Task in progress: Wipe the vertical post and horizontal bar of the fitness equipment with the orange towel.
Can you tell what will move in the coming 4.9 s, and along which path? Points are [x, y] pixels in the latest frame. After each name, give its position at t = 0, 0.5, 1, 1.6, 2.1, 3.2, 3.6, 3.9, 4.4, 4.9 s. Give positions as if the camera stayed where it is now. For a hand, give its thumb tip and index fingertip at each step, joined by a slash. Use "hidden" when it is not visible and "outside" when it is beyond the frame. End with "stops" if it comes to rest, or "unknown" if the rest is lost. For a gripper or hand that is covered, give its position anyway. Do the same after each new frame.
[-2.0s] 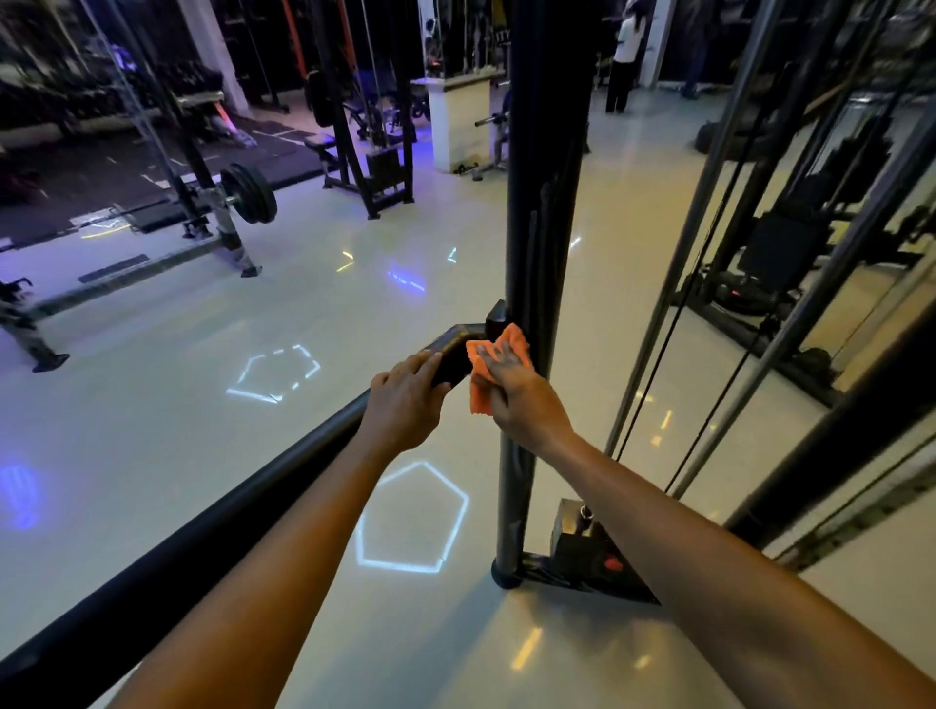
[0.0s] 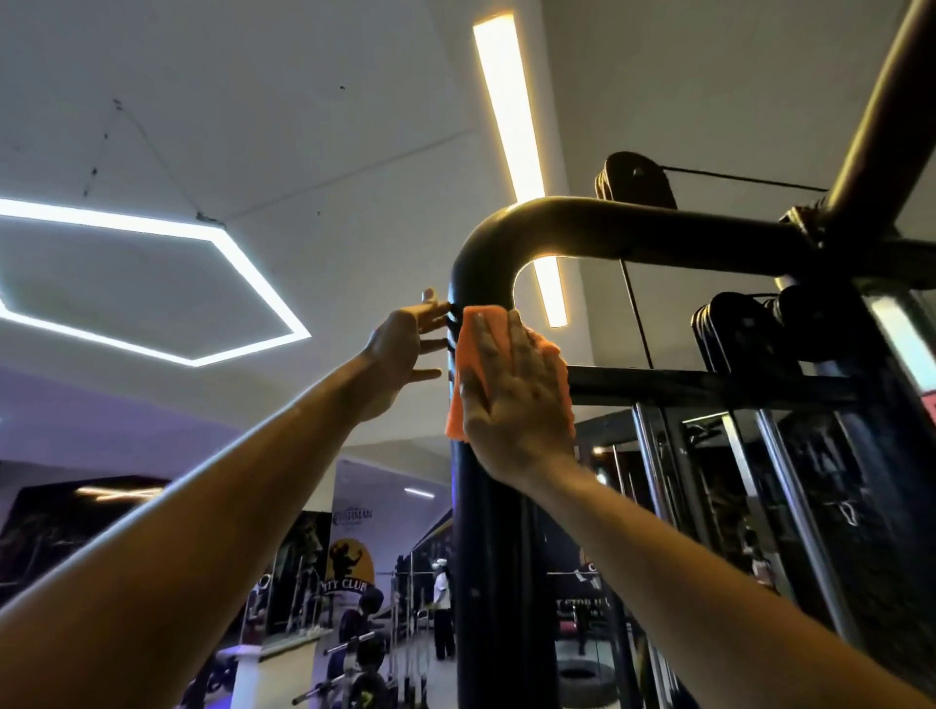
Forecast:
orange towel: hidden [508, 399] [517, 415] [523, 393] [522, 437] [497, 447] [500, 466] [505, 583] [514, 683] outside

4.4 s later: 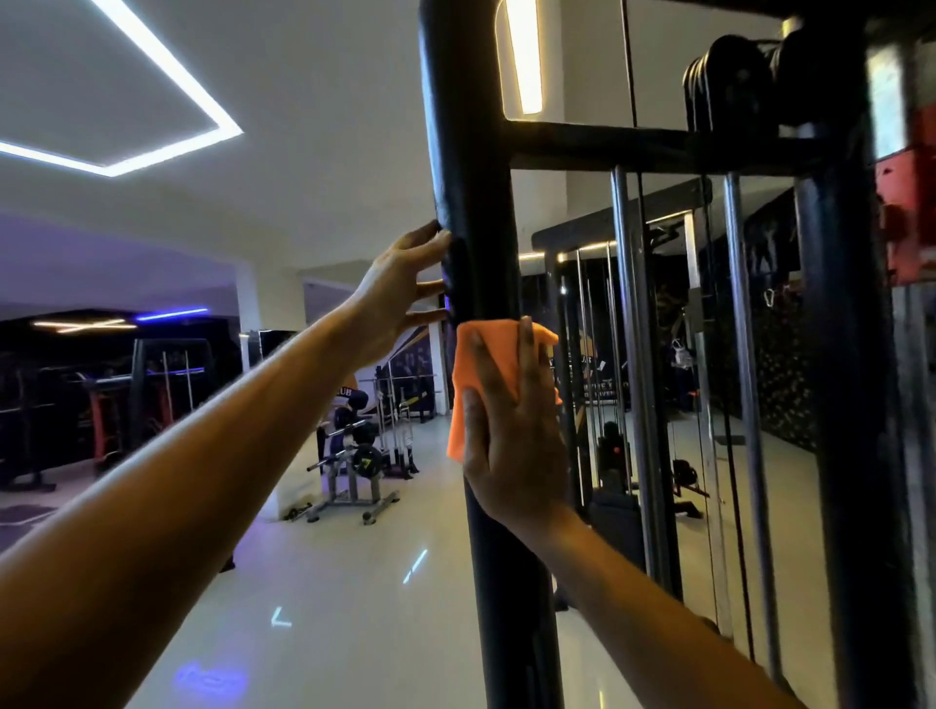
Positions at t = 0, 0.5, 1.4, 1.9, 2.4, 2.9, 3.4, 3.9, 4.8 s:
orange towel: [500, 377] [501, 420] [499, 396] [505, 437] [505, 465] [508, 504] [511, 537] [519, 580] outside
left hand: [450, 238]/[451, 228] [453, 270]/[439, 251] [454, 325]/[445, 296] [462, 358]/[445, 322] [465, 405]/[454, 369] [470, 438]/[457, 404] [474, 483]/[459, 445] [478, 520]/[466, 479] [489, 598]/[474, 553]
right hand: [471, 390]/[487, 332] [470, 427]/[491, 371] [473, 406]/[494, 353] [475, 447]/[494, 395] [480, 474]/[500, 420] [486, 515]/[504, 458] [490, 550]/[510, 492] [494, 593]/[518, 531] outside

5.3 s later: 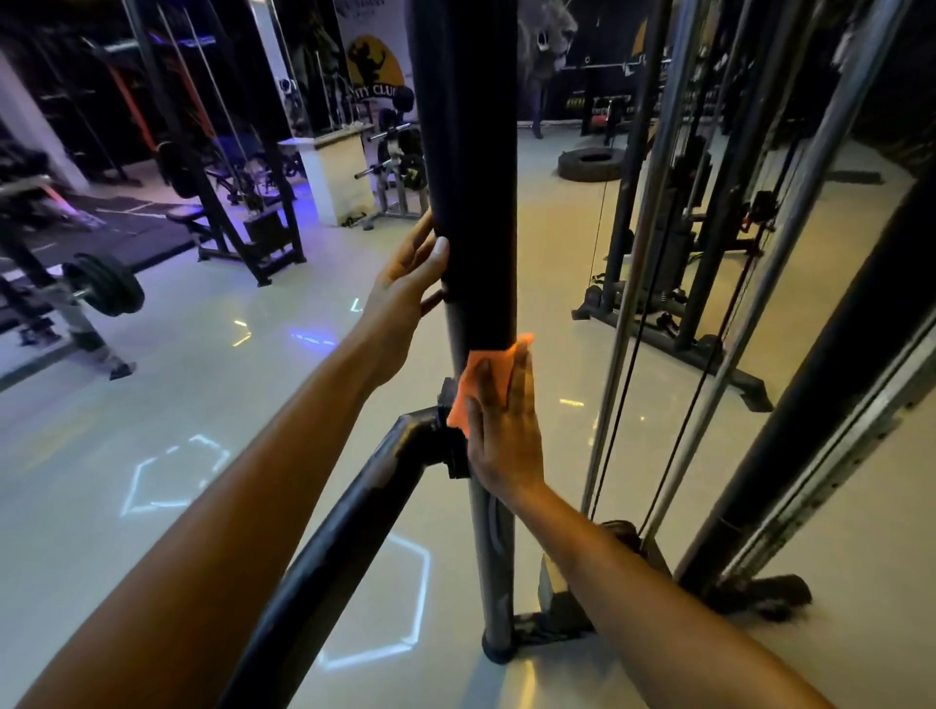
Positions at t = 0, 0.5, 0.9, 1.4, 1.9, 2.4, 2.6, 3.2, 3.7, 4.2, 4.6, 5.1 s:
orange towel: [488, 382] [491, 382] [490, 363] [492, 402] [501, 432] [504, 466] [502, 519] [499, 514] [500, 516] [509, 535] [501, 561] [502, 578]
left hand: [447, 252]/[443, 215] [454, 304]/[444, 270] [456, 331]/[442, 291] [464, 372]/[446, 329] [472, 427]/[451, 384] [479, 463]/[467, 427] [474, 473]/[470, 442] [480, 483]/[448, 456] [474, 481]/[472, 462] [473, 502]/[474, 482] [475, 521]/[479, 502] [477, 540]/[489, 530]
right hand: [461, 404]/[489, 352] [463, 409]/[497, 358] [464, 375]/[504, 328] [467, 422]/[499, 381] [476, 458]/[503, 419] [481, 475]/[508, 450] [491, 532]/[506, 504] [489, 515]/[518, 491] [488, 515]/[512, 499] [487, 541]/[502, 516] [487, 568]/[499, 549] [489, 585]/[498, 564]

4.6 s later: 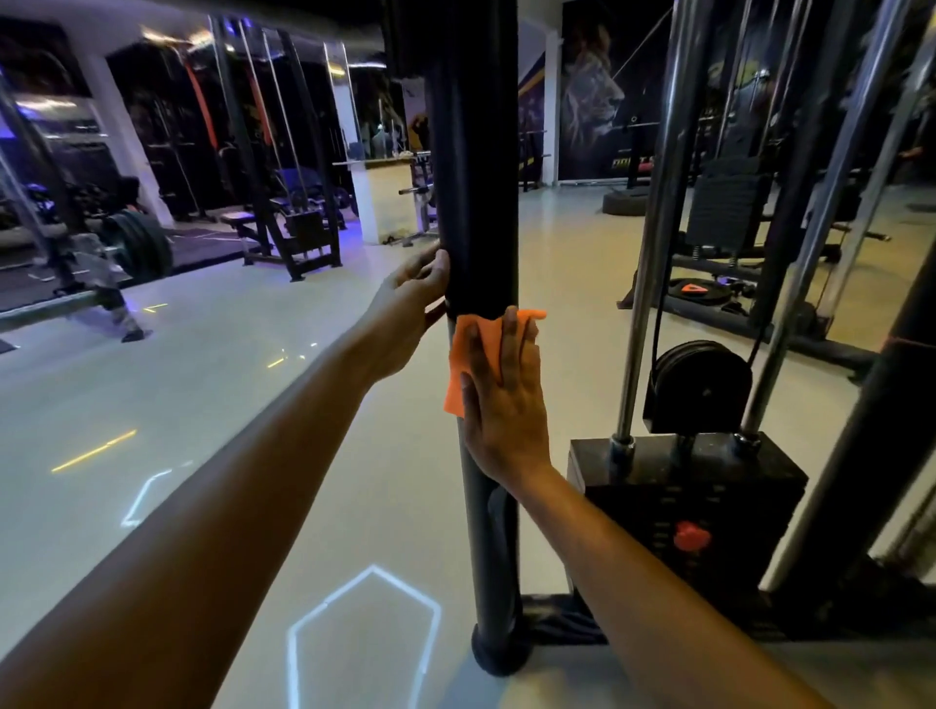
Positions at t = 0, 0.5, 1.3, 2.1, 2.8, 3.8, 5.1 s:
orange towel: [490, 355] [492, 414] [491, 467] [491, 476] [488, 494] [496, 520] [498, 573]
left hand: [445, 260]/[458, 257] [450, 328]/[476, 335] [455, 362]/[472, 354] [453, 392]/[470, 379] [465, 467]/[471, 448] [465, 479]/[476, 470] [470, 543]/[483, 528]
right hand: [464, 375]/[485, 320] [469, 430]/[486, 382] [472, 485]/[489, 441] [474, 491]/[498, 450] [469, 504]/[497, 470] [482, 535]/[507, 498] [479, 591]/[500, 562]

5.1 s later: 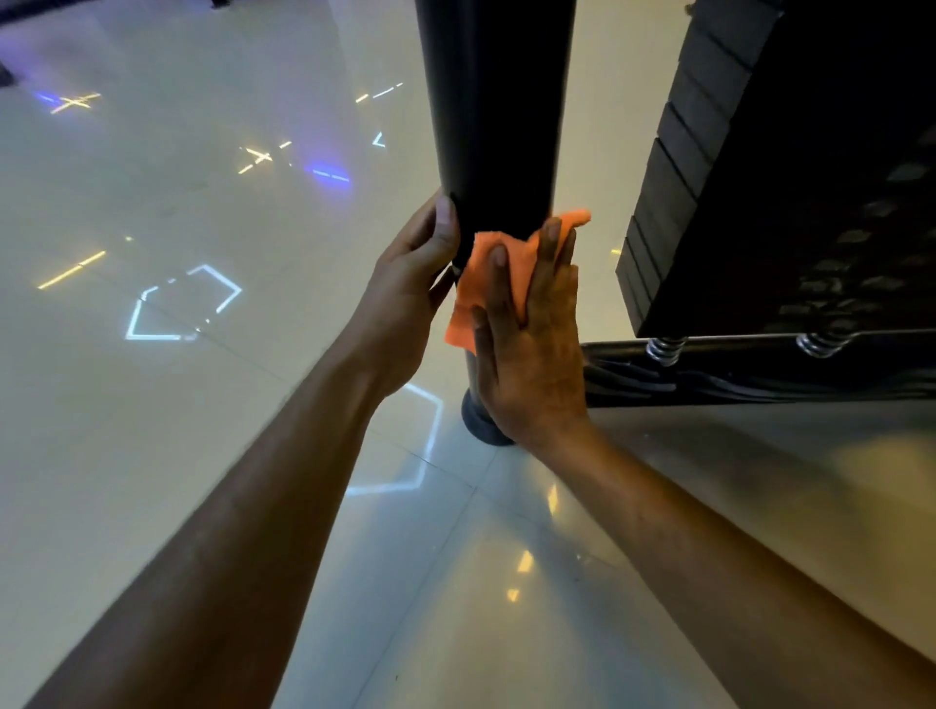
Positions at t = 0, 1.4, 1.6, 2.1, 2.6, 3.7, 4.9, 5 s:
orange towel: [507, 278] [536, 371] [532, 356] [533, 372] [599, 379] [597, 376] [618, 395] [650, 412]
left hand: [450, 215]/[479, 202] [473, 322]/[482, 300] [482, 327]/[479, 309] [481, 331]/[481, 309] [501, 358]/[471, 322] [501, 365]/[474, 329] [578, 432]/[536, 404] [606, 435]/[578, 404]
right hand: [472, 319]/[516, 243] [519, 393]/[546, 339] [507, 372]/[561, 331] [523, 372]/[555, 326] [580, 387]/[586, 338] [573, 401]/[567, 360] [610, 425]/[603, 380] [640, 435]/[632, 392]

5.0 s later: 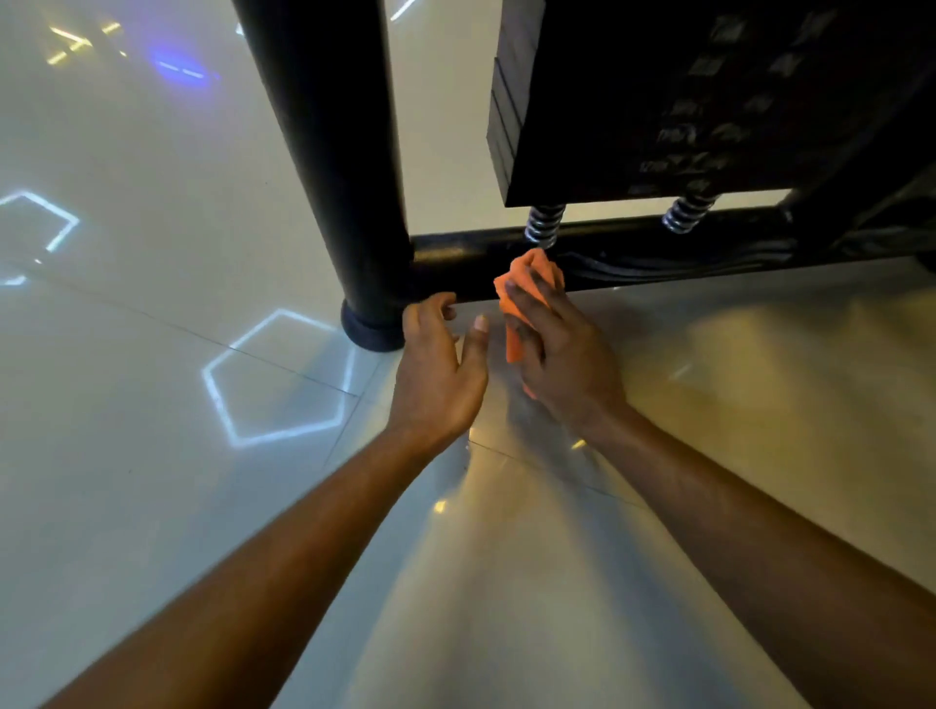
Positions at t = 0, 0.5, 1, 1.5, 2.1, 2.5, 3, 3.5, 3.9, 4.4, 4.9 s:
orange towel: [526, 292] [590, 259] [607, 253] [596, 256] [613, 248] [593, 251] [634, 262] [739, 268] [742, 243] [762, 238] [724, 241]
left hand: [481, 317]/[454, 290] [518, 247]/[509, 225] [509, 237]/[510, 216] [481, 249]/[500, 221] [531, 254]/[517, 216] [526, 253]/[514, 220] [566, 337]/[555, 279] [656, 262]/[645, 224] [666, 246]/[651, 207] [662, 242]/[649, 206] [671, 249]/[650, 208]
right hand: [517, 316]/[509, 274] [558, 277]/[578, 224] [576, 266]/[600, 219] [560, 269]/[590, 226] [560, 266]/[587, 218] [553, 260]/[570, 216] [615, 273]/[614, 233] [738, 260]/[749, 222] [708, 273]/[747, 213] [733, 246]/[771, 200] [685, 260]/[710, 208]

